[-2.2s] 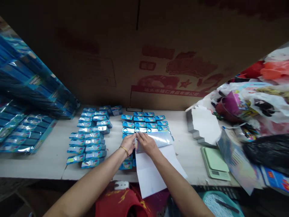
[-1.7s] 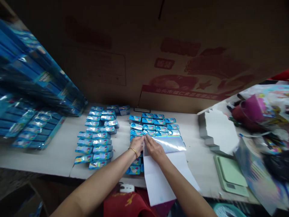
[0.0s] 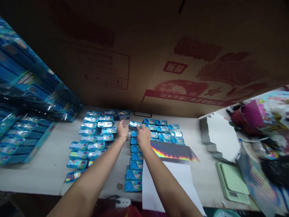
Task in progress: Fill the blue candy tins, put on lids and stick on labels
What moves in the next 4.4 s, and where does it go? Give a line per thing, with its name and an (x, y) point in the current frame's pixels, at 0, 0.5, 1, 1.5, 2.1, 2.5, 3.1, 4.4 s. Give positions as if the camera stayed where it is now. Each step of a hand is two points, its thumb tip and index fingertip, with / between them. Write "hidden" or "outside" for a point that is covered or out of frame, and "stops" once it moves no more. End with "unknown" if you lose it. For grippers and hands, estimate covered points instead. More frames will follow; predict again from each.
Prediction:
holographic sticker sheet with white backing: (171, 174) (175, 177) (172, 181) (173, 179) (169, 178) stops
blue candy tin: (135, 134) (135, 134) (135, 134) (135, 134) (135, 134) (135, 134) (136, 134) (134, 125)
holographic label strip: hidden hidden hidden hidden (142, 138) (136, 134) (136, 134) (134, 124)
left hand: (129, 124)/(127, 120) (154, 149)/(154, 140) (153, 148)/(155, 148) (152, 146)/(153, 146) (133, 138)/(138, 135) (130, 133)/(128, 129) (128, 130)/(127, 126) (132, 127)/(133, 122)
right hand: (140, 129)/(137, 126) (159, 147)/(159, 139) (162, 153)/(158, 150) (160, 152)/(157, 147) (150, 136)/(149, 138) (141, 134)/(140, 135) (143, 134)/(139, 130) (137, 124)/(136, 125)

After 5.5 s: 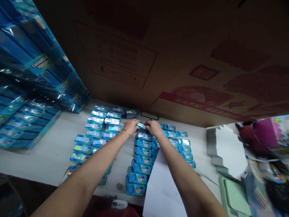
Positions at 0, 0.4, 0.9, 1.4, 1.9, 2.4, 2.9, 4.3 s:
holographic sticker sheet with white backing: (166, 181) (166, 181) (171, 186) (175, 196) (181, 201) (179, 207) outside (183, 212)
blue candy tin: (142, 126) (142, 126) (145, 135) stops
holographic label strip: (141, 125) (141, 125) (144, 134) (144, 134) hidden hidden hidden hidden
holographic label strip: hidden hidden hidden hidden hidden hidden (163, 153) (148, 146)
left hand: (139, 127)/(141, 121) (139, 127)/(141, 121) (165, 147)/(165, 142) (168, 162)/(168, 156) (168, 161)/(166, 160) (168, 160)/(166, 160) (152, 148)/(154, 146) (174, 165)/(172, 151)
right hand: (147, 125)/(145, 124) (147, 130)/(143, 125) (192, 168)/(188, 161) (175, 163)/(174, 154) (178, 169)/(175, 162) (180, 174)/(175, 169) (173, 155)/(169, 155) (185, 174)/(185, 164)

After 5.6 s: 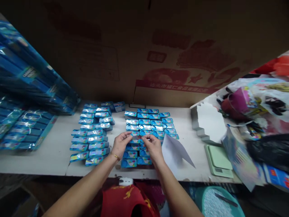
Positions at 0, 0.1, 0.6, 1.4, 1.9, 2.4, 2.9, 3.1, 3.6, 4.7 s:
holographic sticker sheet with white backing: (175, 156) (175, 156) (175, 156) (170, 171) (166, 163) (168, 163) (168, 158) stops
holographic label strip: (137, 137) (132, 138) (130, 133) (132, 133) (134, 133) (134, 133) hidden hidden hidden hidden
holographic label strip: hidden hidden hidden hidden hidden hidden (150, 148) (136, 151) (130, 141) (133, 139)
left hand: (131, 135)/(131, 132) (127, 136)/(126, 133) (125, 132)/(124, 128) (135, 141)/(138, 135) (158, 145)/(159, 143) (159, 143)/(161, 142) (143, 140)/(145, 136) (131, 150)/(130, 143) (124, 139)/(123, 135) (157, 141)/(155, 132)
right hand: (143, 136)/(143, 138) (137, 136)/(138, 139) (135, 133)/(134, 134) (189, 158)/(185, 154) (170, 156)/(162, 148) (164, 145)/(158, 140) (160, 149)/(157, 150) (143, 151)/(141, 151) (136, 140)/(135, 141) (166, 146)/(163, 142)

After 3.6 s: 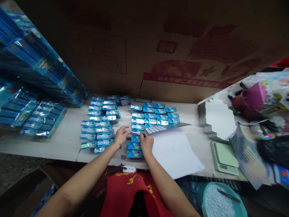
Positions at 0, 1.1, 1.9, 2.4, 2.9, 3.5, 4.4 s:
holographic sticker sheet with white backing: (173, 149) (173, 150) (174, 152) (175, 150) (175, 150) (175, 150) (176, 155)
holographic label strip: hidden hidden (184, 139) (142, 143) (134, 138) (135, 138) (138, 138)
left hand: (130, 131)/(129, 127) (162, 134)/(161, 126) (164, 129)/(162, 125) (138, 141)/(137, 137) (130, 137)/(129, 134) (139, 128)/(140, 126) (165, 131)/(166, 129)
right hand: (142, 132)/(140, 133) (171, 140)/(169, 136) (183, 138)/(180, 139) (149, 144)/(148, 146) (141, 138)/(139, 140) (151, 143)/(146, 135) (177, 137)/(175, 136)

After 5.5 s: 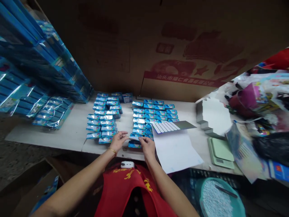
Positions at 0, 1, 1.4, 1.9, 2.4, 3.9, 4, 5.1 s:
holographic sticker sheet with white backing: (174, 145) (174, 145) (177, 146) (178, 144) stops
blue candy tin: (135, 137) (135, 137) (135, 137) (135, 137) (135, 137) (135, 137) (135, 137) (128, 136)
blue candy tin: (135, 144) (135, 144) (135, 144) (135, 144) (135, 144) (135, 144) (134, 144) (128, 140)
left hand: (128, 137)/(128, 133) (135, 126)/(136, 124) (166, 129)/(164, 123) (165, 126)/(164, 124) (164, 131)/(165, 126) (137, 140)/(138, 131) (141, 141)/(142, 130) (136, 124)/(134, 114)
right hand: (141, 137)/(139, 140) (165, 132)/(161, 126) (181, 127)/(178, 122) (185, 129)/(182, 127) (181, 132)/(179, 136) (143, 141)/(140, 135) (138, 137)/(141, 127) (134, 112)/(139, 105)

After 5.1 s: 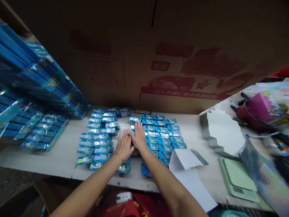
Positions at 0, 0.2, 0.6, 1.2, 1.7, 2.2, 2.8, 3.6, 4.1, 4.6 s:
holographic sticker sheet with white backing: (190, 176) (190, 176) (190, 176) (190, 176) (190, 176) (190, 178) (187, 176) (196, 188) (194, 190) (202, 180)
blue candy tin: (135, 120) (135, 120) (130, 120) (131, 118) (133, 114) stops
blue candy tin: (134, 127) (134, 126) hidden hidden hidden hidden hidden (131, 119) stops
left hand: (133, 146)/(131, 133) (133, 143)/(129, 130) (128, 143)/(123, 131) (134, 125)/(135, 119) (137, 133)/(138, 127) (136, 138)/(139, 123) (131, 135)/(133, 127) (187, 164)/(187, 160) (189, 161)/(192, 159) (170, 169)/(169, 161)
right hand: (131, 131)/(137, 122) (128, 130)/(134, 122) (125, 129)/(131, 122) (134, 131)/(136, 125) (148, 139)/(149, 131) (192, 168)/(190, 158) (200, 175)/(197, 163) (197, 180)/(190, 166) (207, 170)/(200, 164) (186, 182)/(181, 181)

